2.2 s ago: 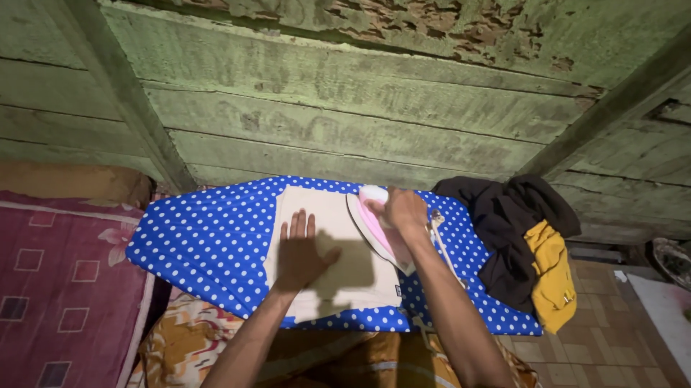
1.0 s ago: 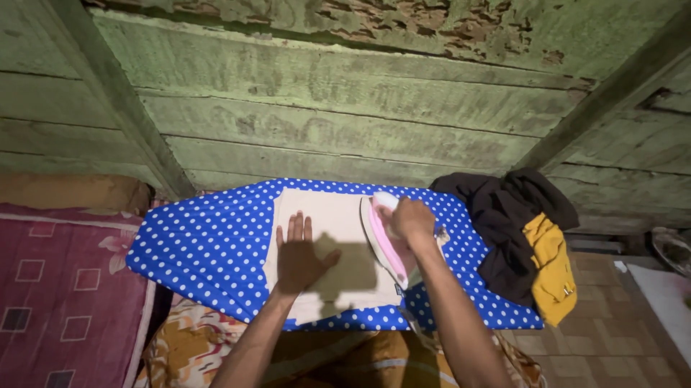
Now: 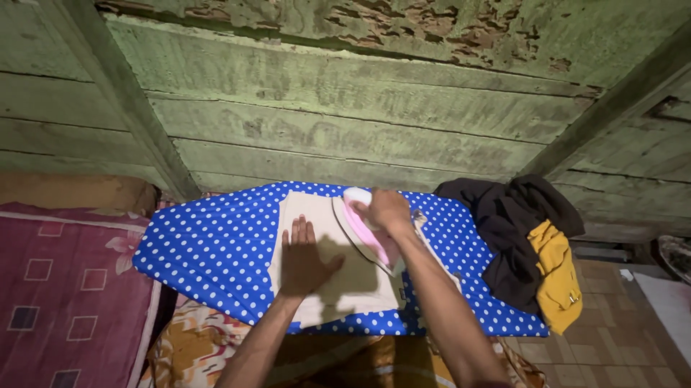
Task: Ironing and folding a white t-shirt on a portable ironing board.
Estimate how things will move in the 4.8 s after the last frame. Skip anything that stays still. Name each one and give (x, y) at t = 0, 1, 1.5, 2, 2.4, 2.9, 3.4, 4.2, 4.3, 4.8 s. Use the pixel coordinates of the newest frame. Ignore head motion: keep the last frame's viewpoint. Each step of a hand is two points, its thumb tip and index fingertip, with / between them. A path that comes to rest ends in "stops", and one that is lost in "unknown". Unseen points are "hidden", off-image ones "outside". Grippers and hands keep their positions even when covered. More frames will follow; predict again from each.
pink and white iron: (369, 228) (346, 235) (327, 224) (328, 227) (352, 235) (396, 265) (368, 288) (364, 275) (350, 278) (316, 276)
left hand: (343, 260)/(306, 223) (319, 246)/(296, 223) (318, 251)/(290, 227) (318, 249)/(290, 228) (319, 250)/(294, 224) (326, 253)/(315, 224) (311, 243)/(316, 223) (298, 230)/(303, 216) (297, 231)/(301, 217) (284, 220)/(294, 216)
right hand: (351, 206)/(374, 201) (327, 216)/(350, 203) (306, 205)/(327, 191) (310, 213)/(326, 198) (329, 215)/(351, 204) (378, 245)/(398, 232) (355, 285)/(363, 259) (352, 270)/(355, 248) (343, 268)/(340, 249) (294, 279)/(301, 250)

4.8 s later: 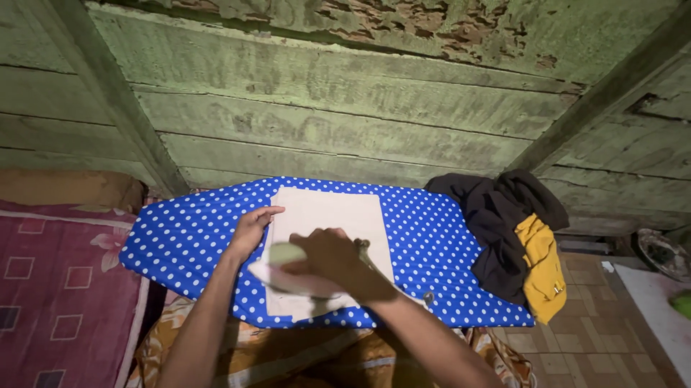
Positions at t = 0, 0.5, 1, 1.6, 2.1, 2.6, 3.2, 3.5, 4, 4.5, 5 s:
pink and white iron: (304, 271) (372, 234) (449, 239) (473, 235) (467, 235) stops
folded white t-shirt: (327, 252) (327, 252) (327, 252) (327, 252) (327, 252) (333, 252) (295, 208) (216, 137) (206, 235) (204, 241) (199, 244)
left hand: (272, 215)/(283, 211) (273, 216)/(279, 205) (284, 222)/(284, 205) (298, 229)/(277, 204) (301, 227)/(282, 222) (293, 218)/(283, 212) (250, 192)/(251, 182) (155, 154)/(160, 139) (136, 234)/(142, 237) (163, 234)/(157, 222) (146, 239)/(145, 227)
right hand: (282, 273)/(290, 245) (351, 214)/(373, 198) (443, 221)/(467, 219) (484, 243)/(499, 245) (473, 268)/(505, 261) (376, 243)/(387, 241) (339, 195)/(335, 193) (289, 171)/(284, 162) (277, 219)/(269, 211) (253, 248)/(257, 218) (249, 256)/(255, 222)

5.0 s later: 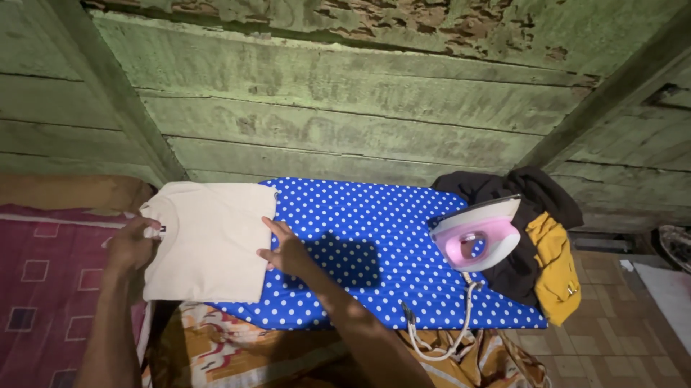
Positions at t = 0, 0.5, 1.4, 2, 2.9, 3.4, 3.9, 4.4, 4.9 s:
folded white t-shirt: (209, 241) (197, 244) (179, 241) stops
left hand: (160, 237)/(159, 226) (140, 240)/(142, 229) (245, 207)/(250, 200) (265, 218)/(266, 214) (254, 222)/(253, 220) (271, 225)/(269, 218) (343, 228)/(341, 223) (346, 230)/(346, 226) (338, 230)/(339, 219)
right hand: (258, 253)/(264, 219) (247, 253)/(251, 218) (290, 233)/(293, 212) (303, 229)/(302, 215) (271, 234)/(267, 219) (320, 229)/(318, 211) (383, 239)/(383, 222) (388, 243)/(388, 225) (401, 237)/(404, 214)

